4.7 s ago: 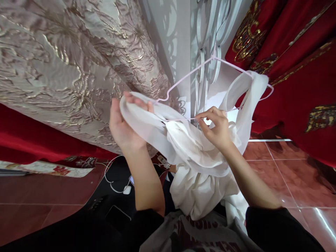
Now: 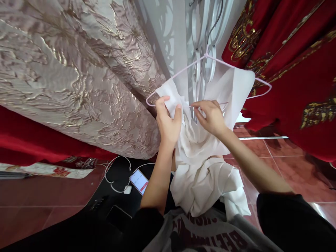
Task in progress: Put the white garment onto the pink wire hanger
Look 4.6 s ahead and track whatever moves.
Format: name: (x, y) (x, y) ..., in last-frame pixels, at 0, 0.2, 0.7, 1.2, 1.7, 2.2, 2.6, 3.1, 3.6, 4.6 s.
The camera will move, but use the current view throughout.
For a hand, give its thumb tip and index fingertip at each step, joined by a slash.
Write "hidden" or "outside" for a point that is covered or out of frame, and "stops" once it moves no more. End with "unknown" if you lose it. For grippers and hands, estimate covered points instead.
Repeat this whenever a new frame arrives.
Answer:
white garment: (202, 154) (201, 156) (199, 157) (197, 159) (200, 159) (205, 158) (206, 156) (203, 160) (198, 159) (211, 161)
left hand: (180, 105)/(170, 99) (178, 103)/(165, 102) (172, 111)/(161, 106) (126, 117)/(116, 111) (168, 117)/(174, 122) (169, 118)/(174, 123) (168, 115)/(173, 121) (172, 122)/(172, 120) (148, 93)/(146, 80) (170, 93)/(176, 91)
right hand: (195, 110)/(190, 108) (195, 115)/(192, 113) (194, 118)/(191, 118) (194, 119)/(190, 119) (229, 118)/(231, 106) (247, 91)/(236, 108) (293, 102)/(288, 110) (227, 110)/(221, 113) (222, 112)/(219, 115) unknown

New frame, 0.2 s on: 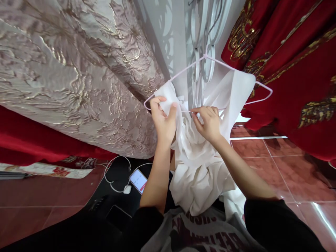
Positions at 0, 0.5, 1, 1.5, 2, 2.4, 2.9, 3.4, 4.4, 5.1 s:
white garment: (201, 155) (198, 157) (196, 159) (199, 158) (204, 157) (206, 155) (202, 159) (197, 158) (210, 160) (197, 157)
left hand: (178, 103)/(164, 101) (171, 111)/(160, 106) (126, 117)/(115, 111) (168, 117)/(173, 121) (169, 117)/(174, 123) (167, 115)/(173, 121) (172, 121)/(172, 120) (147, 93)/(146, 80) (169, 93)/(175, 91) (171, 113)/(164, 101)
right hand: (194, 115)/(191, 113) (194, 118)/(190, 117) (193, 119)/(189, 119) (228, 117)/(230, 105) (246, 91)/(235, 107) (291, 101)/(286, 109) (226, 110)/(220, 113) (221, 112)/(218, 114) unknown

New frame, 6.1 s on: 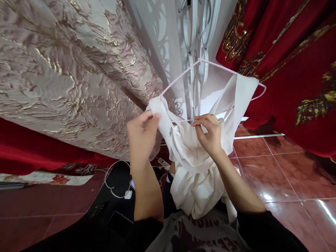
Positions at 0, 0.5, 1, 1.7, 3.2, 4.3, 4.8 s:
white garment: (195, 161) (197, 162) (198, 161) (199, 161) (205, 159) (199, 162) (208, 154)
left hand: (160, 115)/(163, 117) (169, 110)/(169, 109) (135, 102)/(142, 108) (158, 123)/(162, 123) (161, 122)/(162, 125) (166, 90)/(173, 103) (162, 95)/(158, 98)
right hand: (199, 124)/(191, 127) (199, 125)/(192, 128) (198, 124)/(191, 128) (214, 119)/(209, 113) (280, 112)/(282, 110) (220, 117)/(219, 116) (280, 83)/(277, 79)

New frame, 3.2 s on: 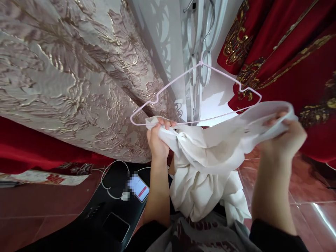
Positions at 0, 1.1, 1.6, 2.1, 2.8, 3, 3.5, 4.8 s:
white garment: (206, 161) (199, 164) (208, 156) (201, 159) (198, 161) (198, 160) (198, 162) (203, 160)
left hand: (163, 123)/(163, 126) (169, 91)/(175, 105) (165, 96)/(160, 99) (155, 97)/(154, 105) (170, 106)/(170, 105) (150, 103)/(153, 105) (161, 125)/(167, 125) (163, 127)/(168, 130)
right hand: (279, 117)/(282, 114) (221, 119)/(220, 118) (280, 88)/(278, 84) unknown

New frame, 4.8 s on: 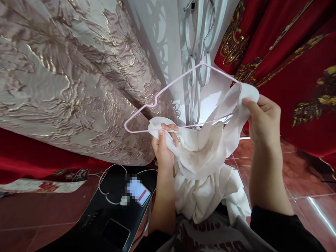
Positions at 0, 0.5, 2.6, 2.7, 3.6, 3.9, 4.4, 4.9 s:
white garment: (205, 161) (204, 163) (209, 157) (211, 159) (202, 156) (200, 159) (198, 161) (199, 162)
right hand: (243, 98)/(239, 101) (244, 100)/(239, 107) (286, 77)/(259, 78) (271, 73)/(248, 81) (192, 114)/(187, 109) (196, 119)/(190, 119) (197, 122)/(191, 122) (196, 130)/(187, 124)

